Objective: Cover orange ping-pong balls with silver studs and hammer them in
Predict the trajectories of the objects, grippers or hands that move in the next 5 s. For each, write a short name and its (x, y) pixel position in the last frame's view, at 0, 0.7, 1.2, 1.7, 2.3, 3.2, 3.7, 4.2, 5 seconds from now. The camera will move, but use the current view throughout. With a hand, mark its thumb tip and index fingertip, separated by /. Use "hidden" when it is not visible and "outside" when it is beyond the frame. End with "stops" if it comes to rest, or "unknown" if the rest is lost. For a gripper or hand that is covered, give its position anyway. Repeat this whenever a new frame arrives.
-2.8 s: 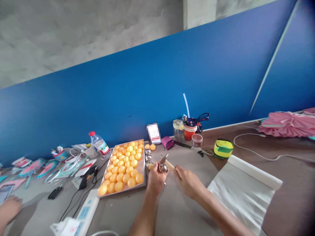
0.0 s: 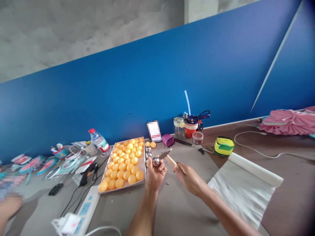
small wooden-handled hammer: (171, 159) (173, 158) (167, 163) (171, 160) (172, 158) (166, 164) (171, 160) (167, 163) (171, 160)

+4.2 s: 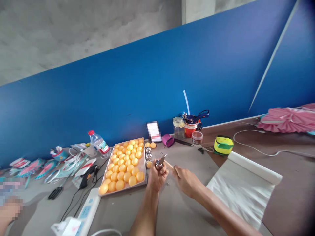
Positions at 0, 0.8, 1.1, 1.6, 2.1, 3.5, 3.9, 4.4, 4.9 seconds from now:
small wooden-handled hammer: (168, 164) (171, 161) (173, 158) (173, 159) (175, 157) (168, 163) (167, 164) (170, 160) (167, 164)
left hand: (156, 158)/(158, 166) (158, 158)/(161, 161) (157, 158)/(160, 160) (159, 159)/(159, 158) unknown
right hand: (175, 169)/(177, 177) (175, 167)/(177, 176) (176, 166)/(178, 174) (179, 166)/(182, 170) (181, 164)/(183, 170) (174, 170)/(177, 177) stops

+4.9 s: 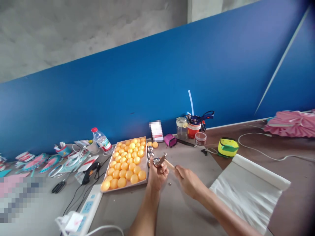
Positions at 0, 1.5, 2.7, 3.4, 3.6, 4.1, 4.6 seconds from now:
small wooden-handled hammer: (169, 163) (175, 161) (176, 162) (180, 156) (180, 156) (174, 163) (175, 160)
silver-studded ping-pong ball: (151, 154) (151, 154) (155, 143) (168, 163) (166, 163) (162, 159) (161, 160)
left hand: (154, 156)/(160, 164) (158, 161)/(157, 157) (159, 144)/(157, 139) (163, 158)/(171, 163) (161, 158)/(170, 163) (157, 158)/(166, 166) (156, 158)/(163, 165)
right hand: (176, 170)/(178, 177) (182, 168)/(182, 173) (182, 167)/(182, 172) (186, 161)/(185, 169) (185, 163)/(185, 171) (181, 169)/(184, 176) (180, 168)/(182, 176)

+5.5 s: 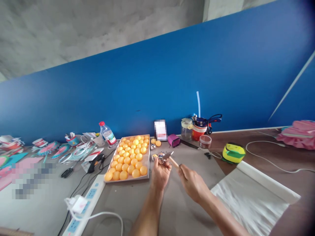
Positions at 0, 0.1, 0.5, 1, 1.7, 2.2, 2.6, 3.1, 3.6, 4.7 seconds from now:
silver-studded ping-pong ball: (161, 157) (161, 158) (161, 158) (161, 157) (161, 157) (162, 158) (162, 158) (161, 158) (161, 158) (166, 163)

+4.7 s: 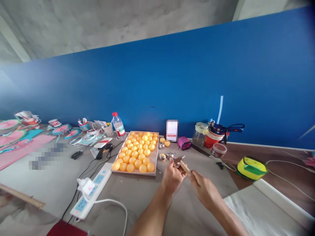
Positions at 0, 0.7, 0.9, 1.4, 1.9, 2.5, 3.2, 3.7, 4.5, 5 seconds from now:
small wooden-handled hammer: (184, 167) (189, 164) (185, 166) (191, 164) (189, 164) (190, 163) (185, 166) (189, 163) (199, 175) (199, 174)
silver-studded ping-pong ball: (176, 163) (173, 159) (173, 160) (174, 159) (172, 159) (173, 158) (174, 158) (175, 162) (172, 160) (174, 158)
left hand: (173, 158)/(178, 160) (169, 156)/(177, 158) (169, 157)/(177, 158) (169, 156)/(177, 158) (170, 157)/(173, 154) (169, 156)/(176, 157) (170, 156)/(177, 159) (171, 157)/(170, 156) (179, 162)/(173, 156) (183, 171)/(187, 163)
right hand: (191, 174)/(194, 183) (193, 172)/(194, 180) (192, 173)/(193, 181) (192, 171)/(194, 180) (194, 171)/(197, 181) (192, 171)/(193, 179) (191, 172)/(191, 180) (193, 169)/(193, 178) (196, 167)/(195, 171) (195, 168)/(194, 173)

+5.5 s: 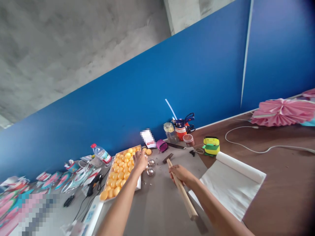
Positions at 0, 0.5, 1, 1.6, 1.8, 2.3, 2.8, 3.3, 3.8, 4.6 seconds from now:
small wooden-handled hammer: (174, 172) (173, 172) (173, 172) (168, 166) (162, 166) (159, 166) (157, 171) (160, 165) (157, 175) (160, 166)
silver-studded ping-pong ball: (145, 156) (144, 155) (149, 154) (155, 172) (152, 171) (154, 170) (154, 172) (152, 169) stops
left hand: (146, 157)/(147, 152) (146, 159)/(147, 153) (147, 155)/(149, 153) (153, 168)/(157, 169) (151, 167)/(154, 168) (151, 167)/(153, 169) (150, 167)/(152, 171) (147, 166)/(151, 167) (146, 166)/(149, 170) (145, 166)/(150, 170)
right hand: (169, 169)/(169, 173) (169, 171)/(169, 173) (170, 169)/(170, 174) (165, 168)/(166, 171) (162, 172)/(164, 174) (162, 176)/(165, 181) (162, 178)/(165, 183) (162, 176)/(165, 181) (162, 179)/(166, 184) (161, 177)/(164, 182)

